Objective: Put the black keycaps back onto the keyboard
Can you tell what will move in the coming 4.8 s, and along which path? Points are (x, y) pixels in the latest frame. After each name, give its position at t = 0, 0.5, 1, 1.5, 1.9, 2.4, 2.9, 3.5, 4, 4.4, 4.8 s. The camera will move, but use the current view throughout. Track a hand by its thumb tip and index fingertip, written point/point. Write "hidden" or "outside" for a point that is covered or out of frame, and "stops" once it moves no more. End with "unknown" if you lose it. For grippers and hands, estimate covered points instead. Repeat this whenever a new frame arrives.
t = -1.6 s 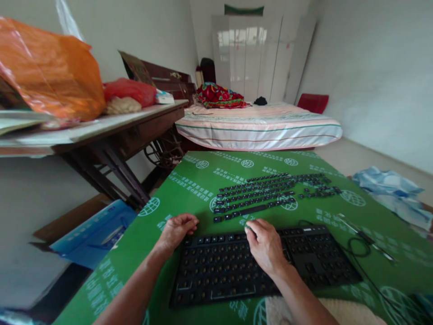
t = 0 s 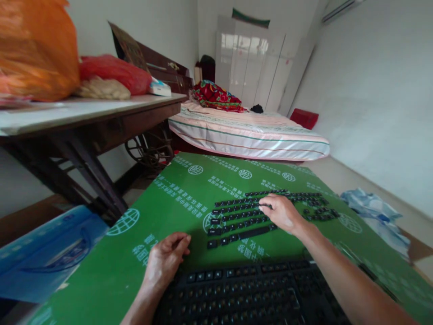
black keycap: (248, 194) (248, 193) (246, 195) (243, 224) (248, 270) (244, 277) stops
right hand: (261, 207)/(258, 208) (251, 194)/(250, 198) (250, 196)/(248, 199) (244, 226)/(241, 226) (252, 271)/(247, 277) (246, 273)/(250, 286) (246, 270)/(246, 282) (246, 272)/(247, 284) (249, 273)/(249, 282) (249, 272)/(245, 274) (248, 275)/(247, 280)

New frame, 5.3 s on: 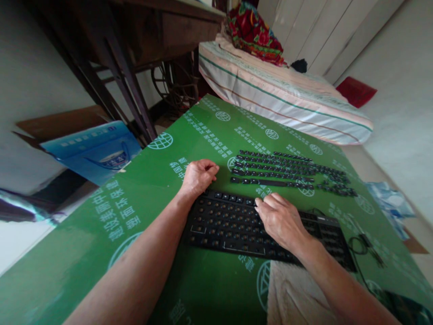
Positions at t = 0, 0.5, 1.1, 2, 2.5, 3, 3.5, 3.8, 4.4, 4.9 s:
left hand: (219, 168)/(218, 173) (220, 168)/(218, 172) (220, 167)/(218, 171) (220, 167)/(216, 169) (219, 166)/(215, 168) (218, 165)/(212, 168) stops
right hand: (257, 208)/(256, 205) (254, 213)/(255, 201) (258, 212)/(258, 201) (259, 210)/(257, 199) (258, 210)/(254, 201) (255, 209)/(252, 200) (269, 192)/(262, 188) (280, 157)/(275, 158) (273, 152)/(270, 152) (273, 149)/(271, 152)

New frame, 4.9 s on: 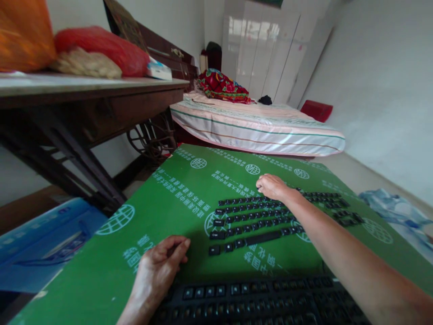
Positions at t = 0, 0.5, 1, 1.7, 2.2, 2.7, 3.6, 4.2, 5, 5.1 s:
black keycap: (259, 190) (267, 282) (260, 291) (260, 290) (260, 290) (258, 291) hidden hidden hidden hidden
left hand: (191, 240)/(188, 244) (196, 241)/(194, 244) (196, 242)/(196, 244) (196, 242)/(197, 245) (196, 242)/(197, 244) (196, 242)/(197, 245) (197, 243)/(197, 244) (197, 242)/(196, 243) (194, 242)/(193, 242) (194, 241)/(192, 242)
right hand: (260, 191)/(259, 193) (270, 281)/(267, 287) (264, 291)/(265, 300) (265, 288)/(273, 304) (265, 285)/(275, 307) (258, 304)/(258, 285) (257, 309)/(255, 284) (264, 307)/(258, 291) (262, 306)/(255, 290) (261, 306)/(255, 290)

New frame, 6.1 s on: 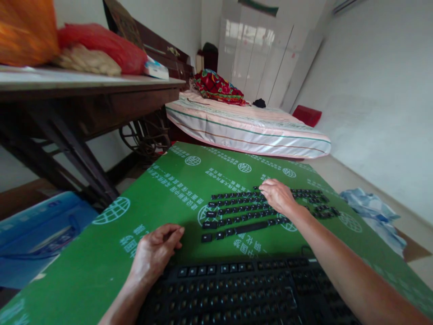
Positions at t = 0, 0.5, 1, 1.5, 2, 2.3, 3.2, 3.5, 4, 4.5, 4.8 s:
black keycap: (256, 188) (255, 187) (254, 188) (249, 207) (271, 269) (270, 275) (256, 270) stops
right hand: (263, 191)/(260, 194) (258, 189)/(257, 191) (258, 189)/(255, 191) (250, 210)/(247, 207) (275, 271)/(269, 269) (272, 277)/(268, 267) (260, 269)/(255, 272) (259, 268)/(256, 271) (260, 269)/(266, 283) (260, 267)/(263, 277) (259, 273)/(256, 266)

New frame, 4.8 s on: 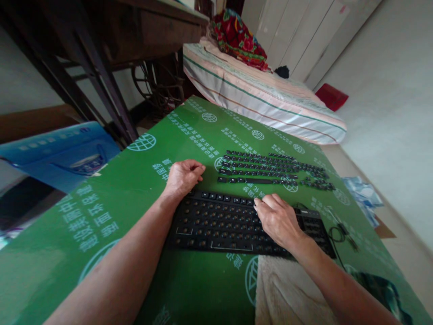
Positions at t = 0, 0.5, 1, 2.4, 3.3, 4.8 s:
left hand: (206, 169)/(204, 173) (207, 168)/(205, 172) (207, 168)/(204, 171) (235, 195)/(235, 189) (253, 218)/(254, 198) (252, 216)/(255, 198)
right hand: (258, 207)/(255, 204) (253, 212)/(252, 202) (253, 211)/(253, 200) (276, 201)/(271, 201) stops

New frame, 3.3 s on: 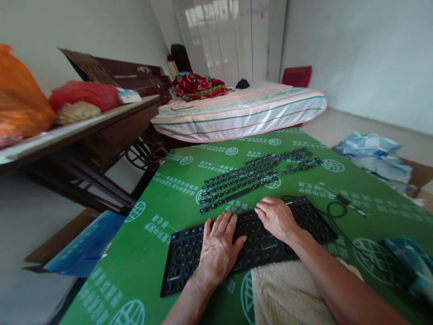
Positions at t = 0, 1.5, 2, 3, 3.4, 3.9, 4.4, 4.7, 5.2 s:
left hand: (240, 236)/(236, 216) (239, 234)/(237, 216) (240, 233)/(236, 215) (239, 235)/(237, 217) (236, 237)/(236, 218) (220, 244)/(222, 225) (185, 232)/(183, 221) (187, 234)/(187, 225) (188, 234)/(189, 228)

